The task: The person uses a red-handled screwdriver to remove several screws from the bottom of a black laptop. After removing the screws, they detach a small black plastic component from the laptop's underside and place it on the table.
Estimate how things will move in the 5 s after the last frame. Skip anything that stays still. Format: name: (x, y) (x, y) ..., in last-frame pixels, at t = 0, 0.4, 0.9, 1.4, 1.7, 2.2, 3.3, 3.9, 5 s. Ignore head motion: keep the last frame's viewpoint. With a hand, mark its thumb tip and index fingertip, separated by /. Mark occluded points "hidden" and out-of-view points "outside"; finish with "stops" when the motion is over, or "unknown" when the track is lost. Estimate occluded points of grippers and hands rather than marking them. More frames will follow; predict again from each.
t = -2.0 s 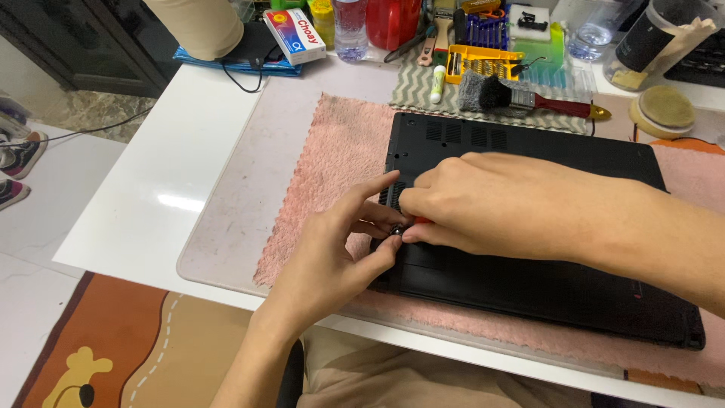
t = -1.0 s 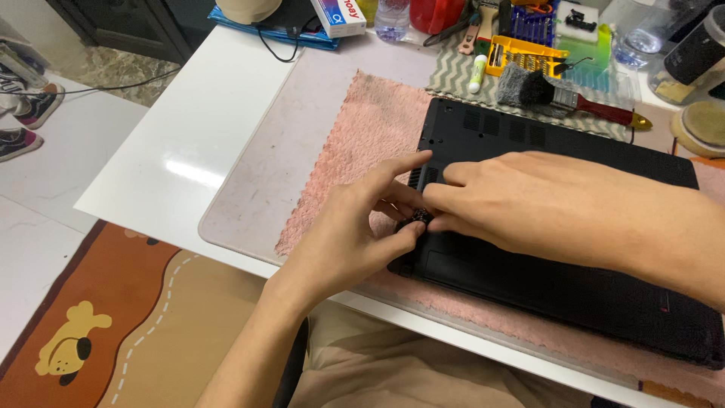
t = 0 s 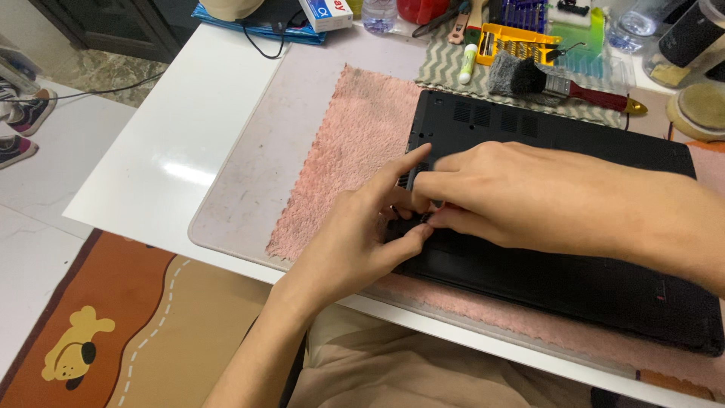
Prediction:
red-handled screwdriver: (437, 211) (450, 192) (505, 173) (717, 180) outside hidden outside stops
small dark magnetic ball with screws: (423, 219) (431, 210) (452, 210) (510, 194) (524, 142) (567, 152) (626, 99) (608, 89) (604, 91)
left hand: (427, 232)/(430, 147) (428, 216)/(431, 142) (447, 216)/(444, 156) (502, 206)/(510, 151) (523, 148)/(533, 130) (565, 164)/(582, 136) (632, 101)/(642, 85) (608, 96)/(617, 73) (605, 97)/(613, 90)
right hand: (432, 221)/(437, 215) (441, 209)/(434, 208) (493, 194)/(489, 191) (704, 188)/(696, 171) outside (697, 241)/(687, 228) (637, 57)/(633, 51) (626, 101)/(622, 96) (615, 67)/(604, 73)

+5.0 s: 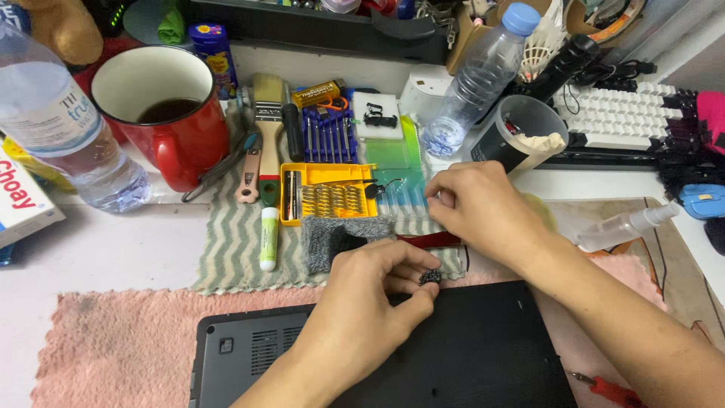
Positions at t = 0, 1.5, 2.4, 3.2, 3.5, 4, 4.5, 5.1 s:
small dark magnetic ball with screws: (431, 277) (437, 279) (435, 279) (446, 271) (442, 271) (442, 275) stops
left hand: (434, 289)/(440, 272) (440, 291)/(446, 273) (435, 291)/(443, 240) (447, 287)/(448, 243) (449, 286)/(449, 246) (449, 291)/(446, 250) (450, 290)/(448, 254) (449, 290)/(458, 266)
right hand: (437, 201)/(428, 202) (453, 202)/(444, 192) (453, 287)/(446, 277) (462, 283)/(454, 266) (455, 284)/(456, 273) (463, 291)/(473, 278) (455, 284)/(456, 277) (457, 282)/(451, 272)

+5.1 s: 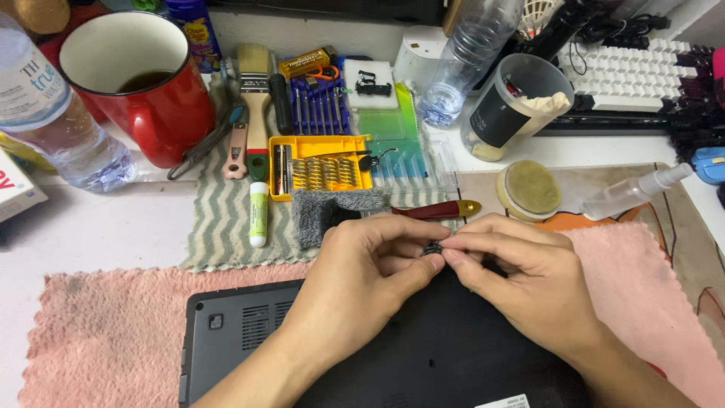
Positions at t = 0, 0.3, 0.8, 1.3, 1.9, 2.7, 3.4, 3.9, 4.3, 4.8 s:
small dark magnetic ball with screws: (432, 248) (433, 253) (428, 244) (426, 232) (452, 243) (453, 244) (456, 246) (457, 246) (455, 240) (458, 247)
left hand: (442, 261)/(452, 236) (445, 265)/(457, 248) (438, 257)/(441, 243) (433, 242)/(439, 229) (446, 245)/(448, 240) (447, 248)/(452, 238) (449, 252)/(462, 234) (447, 252)/(460, 229) (449, 253)/(454, 232) (455, 267)/(457, 237)
right hand: (451, 254)/(445, 244) (449, 254)/(451, 256) (469, 181)/(471, 179) (469, 169)/(445, 154) (465, 253)/(463, 241) (476, 248)/(472, 237) (477, 248)/(467, 232) (479, 251)/(465, 223) (458, 264)/(475, 240) (463, 258)/(469, 242)

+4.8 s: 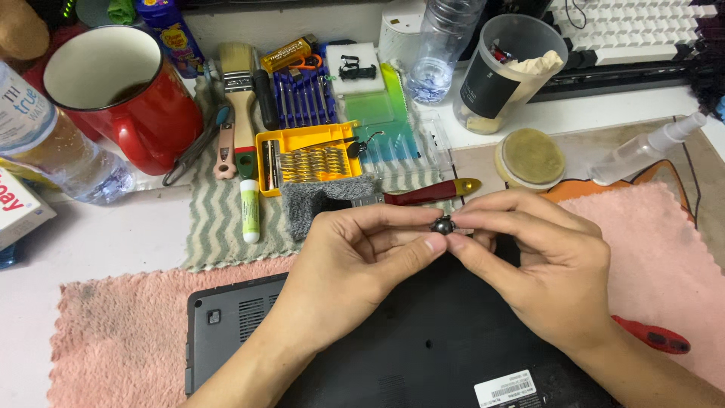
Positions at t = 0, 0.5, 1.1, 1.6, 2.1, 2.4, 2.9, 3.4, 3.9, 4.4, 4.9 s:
left hand: (439, 246)/(443, 215) (430, 237)/(439, 217) (438, 244)/(439, 225) (436, 238)/(441, 226) (427, 231)/(444, 216) (431, 236)/(441, 223) (433, 240)/(437, 213) (423, 233)/(438, 213) (439, 245)/(453, 225) (452, 252)/(458, 237) (431, 237)/(456, 219)
right hand: (450, 236)/(454, 219) (464, 226)/(452, 223) (449, 234)/(451, 232) (476, 222)/(470, 229) (451, 137)/(449, 139) (458, 134)/(449, 130) (484, 209)/(465, 183) (451, 245)/(445, 214) (452, 249)/(458, 226) (458, 257)/(473, 229) (462, 246)/(479, 224)

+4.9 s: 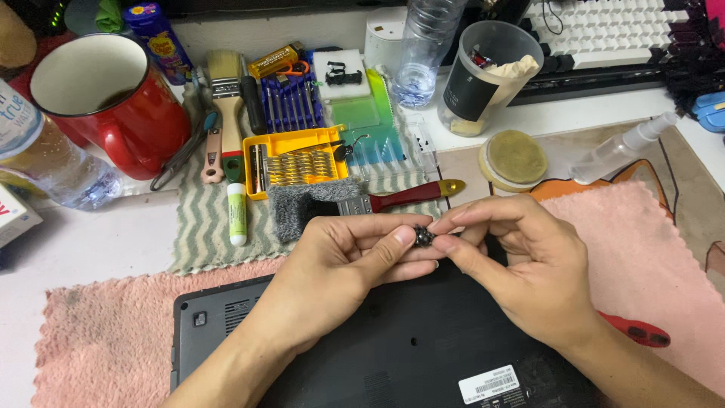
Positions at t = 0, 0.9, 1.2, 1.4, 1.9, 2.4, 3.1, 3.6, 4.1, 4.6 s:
small dark magnetic ball with screws: (421, 236) (419, 230) (418, 232) (417, 233) (421, 239) (424, 227) (423, 224) (417, 249) (424, 261) (427, 258)
left hand: (412, 237)/(438, 219) (414, 244)/(426, 214) (423, 252)/(426, 217) (427, 253)/(426, 222) (432, 261)/(432, 226) (413, 234)/(436, 213) (420, 239)/(431, 215) (429, 261)/(437, 240) (422, 276)/(432, 222) (433, 275)/(435, 223)
right hand: (444, 245)/(458, 223) (441, 248)/(453, 228) (441, 250)/(450, 233) (440, 242)/(442, 235) (441, 235)/(434, 232) (457, 226)/(453, 223) (454, 163)/(446, 155) (456, 204)/(436, 188) (445, 270)/(440, 257) (446, 267)/(449, 245)

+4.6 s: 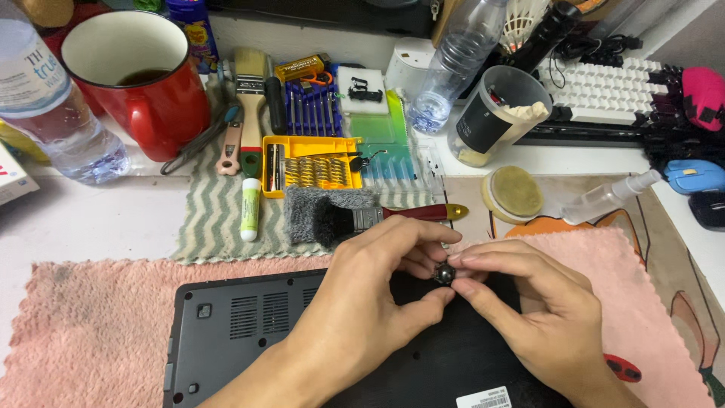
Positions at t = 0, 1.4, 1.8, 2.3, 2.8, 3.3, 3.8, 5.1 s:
small dark magnetic ball with screws: (444, 273) (455, 274) (451, 271) (454, 274) (460, 272) (462, 264) (455, 274) (460, 267)
left hand: (450, 290)/(459, 241) (460, 291)/(460, 230) (457, 290)/(470, 248) (458, 291)/(458, 264) (450, 277)/(455, 270) (447, 269)/(464, 255) (474, 316)/(462, 271) (469, 283)/(472, 260)
right hand: (457, 285)/(465, 264) (467, 288)/(475, 253) (466, 296)/(475, 249) (467, 301)/(478, 265) (468, 289)/(469, 264) (474, 280)/(474, 248) (467, 286)/(462, 267) (468, 274)/(460, 260)

